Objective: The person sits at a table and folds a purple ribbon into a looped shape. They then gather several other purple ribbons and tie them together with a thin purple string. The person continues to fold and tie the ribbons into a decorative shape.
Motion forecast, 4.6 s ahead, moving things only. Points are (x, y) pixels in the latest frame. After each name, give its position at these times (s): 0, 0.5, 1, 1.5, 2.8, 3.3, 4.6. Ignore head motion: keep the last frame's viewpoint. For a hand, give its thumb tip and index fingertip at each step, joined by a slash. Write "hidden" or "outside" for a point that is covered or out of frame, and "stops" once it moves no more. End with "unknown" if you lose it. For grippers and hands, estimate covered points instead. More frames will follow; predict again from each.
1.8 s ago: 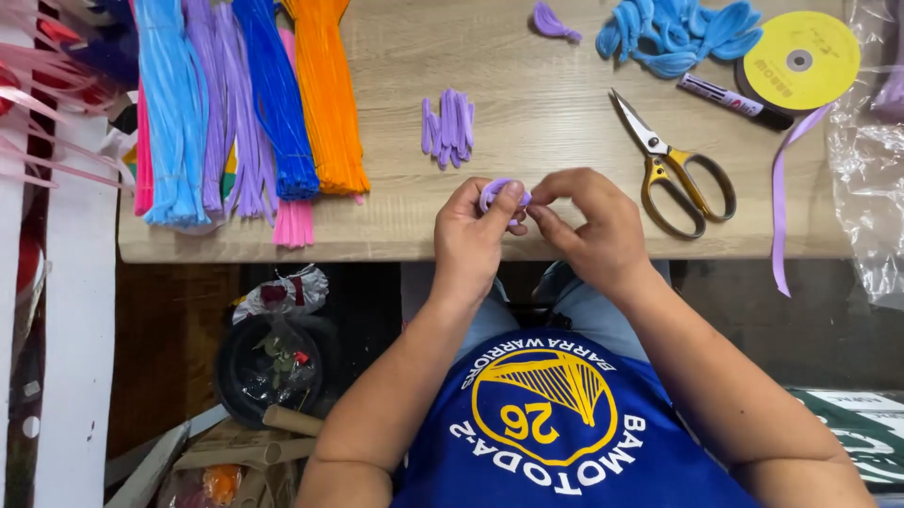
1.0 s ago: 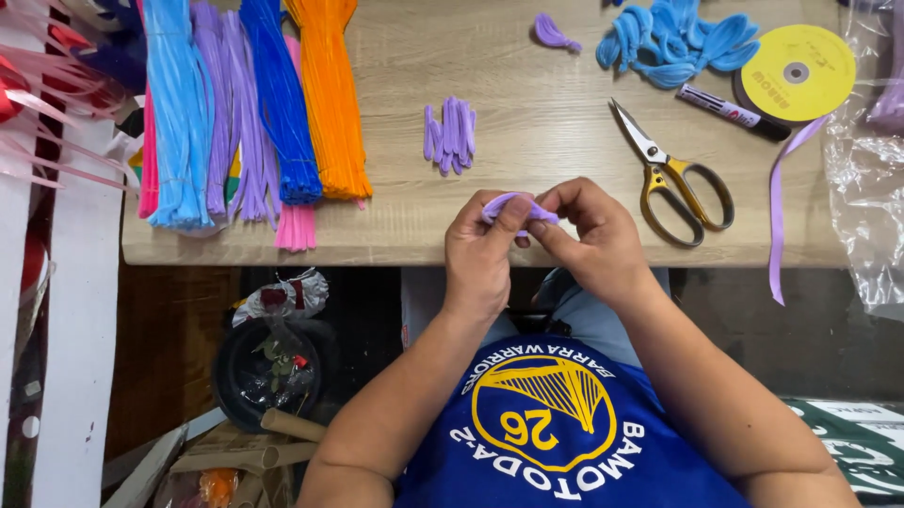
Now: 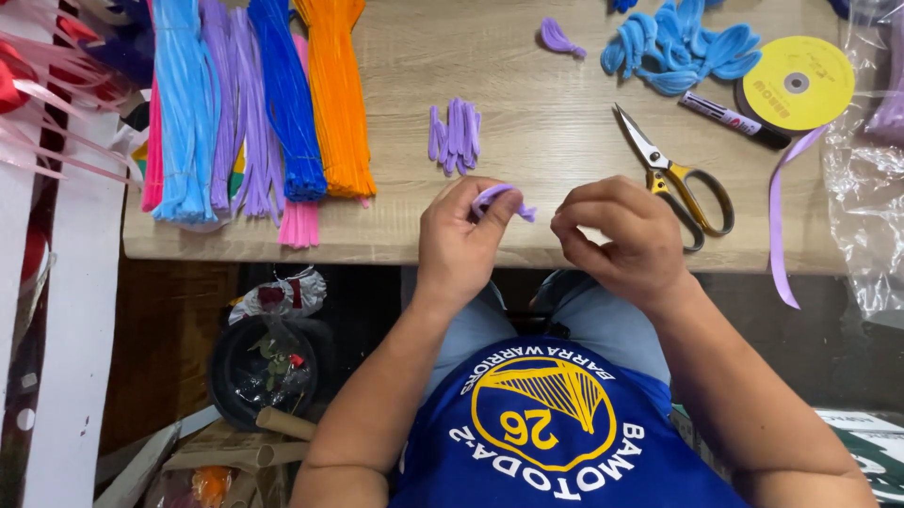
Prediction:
purple pipe cleaner petal: (501, 199) (506, 207) (503, 191) (509, 201) (520, 220) (517, 207) (543, 214)
left hand: (520, 192)/(513, 197) (531, 199)/(523, 200) (515, 182)/(512, 194) (522, 190)/(521, 201) (536, 213)/(532, 222) (535, 201)/(526, 205) (536, 226)/(538, 225)
right hand: (549, 226)/(553, 225) (532, 221)/(541, 209) (552, 210)/(557, 201) (538, 203)/(547, 194) (540, 233)/(533, 241) (536, 231)/(548, 217) (558, 200)/(560, 197)

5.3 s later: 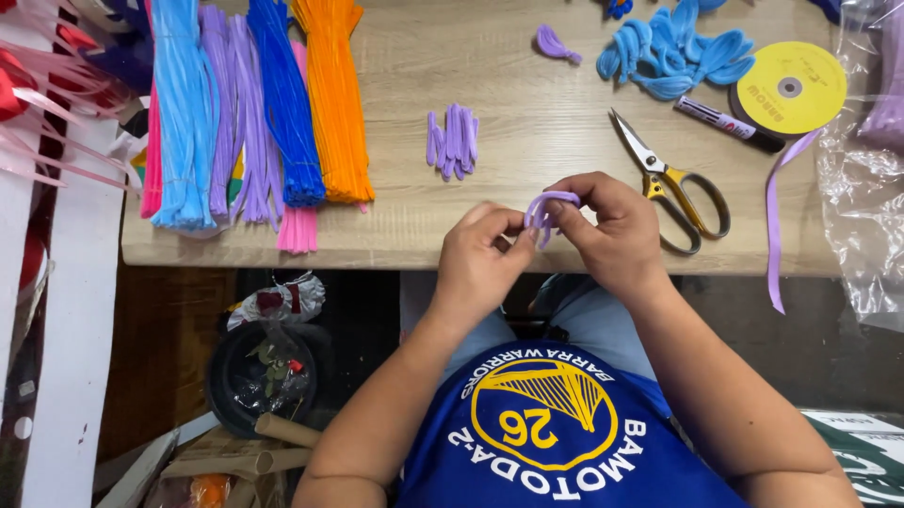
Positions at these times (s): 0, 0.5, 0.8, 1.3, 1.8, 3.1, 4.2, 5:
left hand: (537, 231)/(533, 223) (536, 219)/(530, 215) (542, 225)/(540, 228) (543, 234)/(539, 222) (525, 226)/(532, 223) (549, 243)/(536, 236) (548, 240)/(544, 247) (548, 231)/(530, 197)
right hand: (551, 202)/(551, 190) (573, 188)/(574, 186) (569, 197)/(571, 187) (555, 208)/(558, 195) (555, 207)/(554, 197) (547, 218)/(547, 205) (548, 217)/(547, 205) (552, 216)/(550, 222)

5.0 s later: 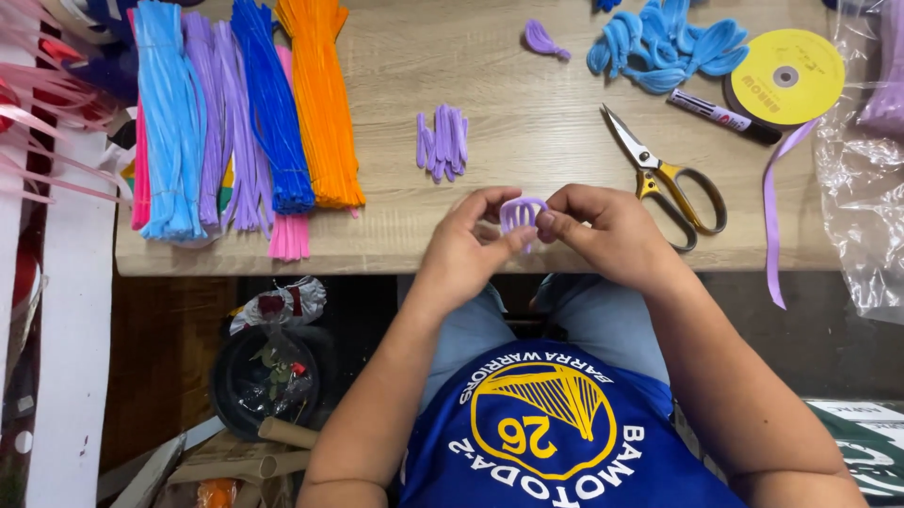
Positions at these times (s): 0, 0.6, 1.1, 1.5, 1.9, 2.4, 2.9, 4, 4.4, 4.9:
purple pipe cleaner petal: (521, 217) (524, 247) (524, 243) (520, 232) (531, 228) (537, 221) (539, 213) (542, 215) (546, 211) (543, 218)
left hand: (537, 234)/(519, 199) (532, 215)/(531, 199) (517, 215)/(519, 206) (519, 204)/(517, 194) (523, 226)/(522, 214) (523, 213)/(523, 196) (527, 222)/(523, 196) (523, 210)/(521, 208) stops
right hand: (541, 218)/(539, 224) (533, 226)/(534, 220) (532, 218)/(532, 209) (530, 214)/(524, 208) (540, 205)/(533, 204) (536, 215)/(529, 218) (539, 216)/(534, 211) (542, 205)/(537, 208) (540, 212)/(536, 210) (544, 217)/(546, 210)

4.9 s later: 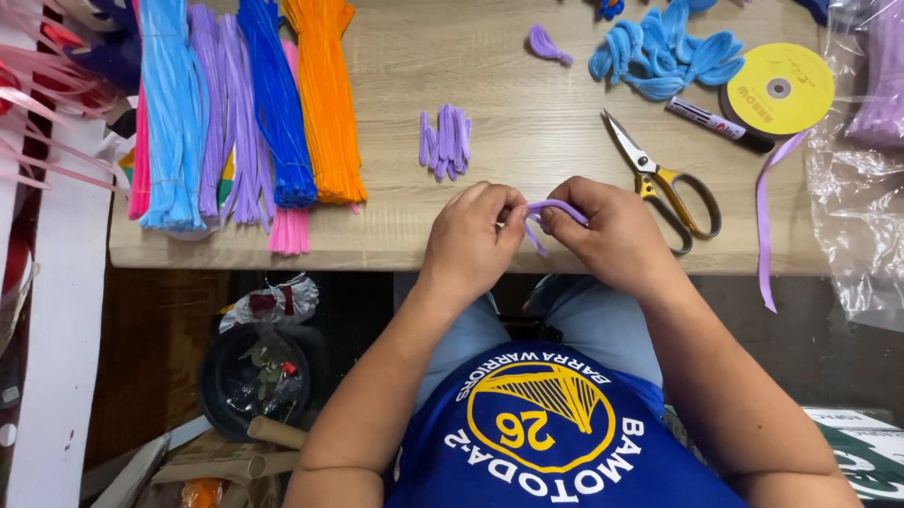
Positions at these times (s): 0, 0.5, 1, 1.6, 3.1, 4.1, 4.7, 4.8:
purple pipe cleaner petal: (545, 217) (542, 226) (533, 213) (545, 208) (518, 229) (509, 234) (505, 228) (505, 226)
left hand: (524, 208)/(520, 208) (525, 209)/(523, 206) (517, 197)/(514, 198) (518, 195)/(513, 196) (527, 214)/(542, 176) (520, 213)/(554, 201) (507, 209)/(544, 199) (508, 209)/(544, 197)
right hand: (546, 216)/(547, 210) (542, 209)/(540, 199) (524, 226)/(519, 207) (533, 215)/(533, 211) (515, 241)/(512, 244) (520, 235)/(511, 243) (511, 240)/(505, 261) (511, 240)/(503, 259)

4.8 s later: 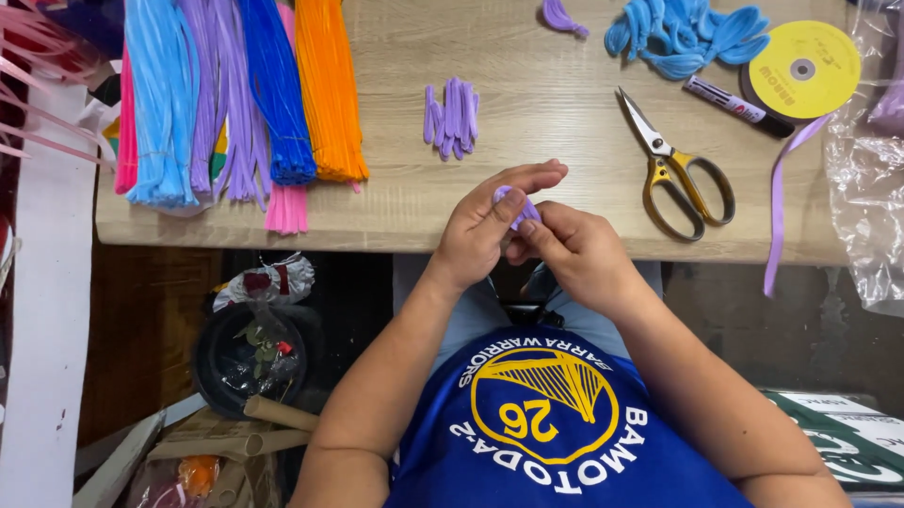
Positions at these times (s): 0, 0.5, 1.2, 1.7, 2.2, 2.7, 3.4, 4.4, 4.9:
left hand: (521, 190)/(558, 178) (508, 182)/(542, 163) (507, 197)/(527, 158) (471, 242)/(539, 202) (480, 222)/(542, 194) (483, 223)/(543, 196) (482, 220)/(539, 187) (471, 212)/(530, 175) (485, 213)/(530, 164)
right hand: (520, 223)/(511, 242) (518, 221)/(511, 232) (514, 220)/(507, 250) (526, 215)/(520, 234) (529, 221)/(514, 224) (539, 219)/(543, 231) (522, 217)/(510, 231) (526, 228)/(528, 191) (524, 210)/(541, 180)

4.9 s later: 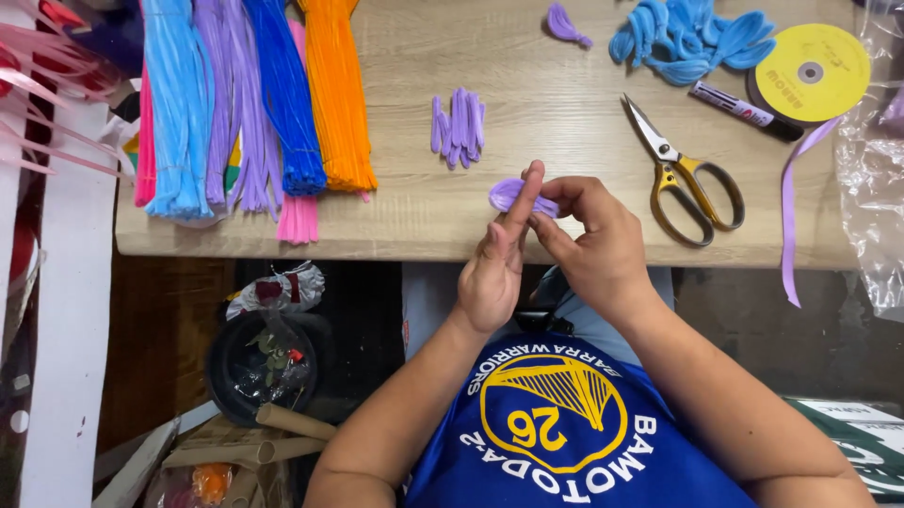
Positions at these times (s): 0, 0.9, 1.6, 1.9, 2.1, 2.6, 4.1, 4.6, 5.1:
purple pipe cleaner petal: (520, 199) (514, 196) (501, 217) (511, 213) (510, 215) (514, 234) (512, 223) (518, 224) (544, 220)
left hand: (492, 221)/(537, 172) (501, 229)/(510, 159) (520, 221)/(525, 232) (514, 213)/(520, 223) (515, 216)/(521, 227) (536, 232)/(534, 240) (532, 213)/(539, 219) (541, 215)/(547, 227) (547, 223)/(548, 224)
right hand: (531, 217)/(548, 188) (541, 207)/(546, 193) (533, 219)/(535, 215) (549, 226)/(548, 199) (555, 217)/(553, 204) (539, 221)/(542, 210) (545, 197)/(539, 206) (553, 207)/(558, 201) (557, 220)/(563, 220)

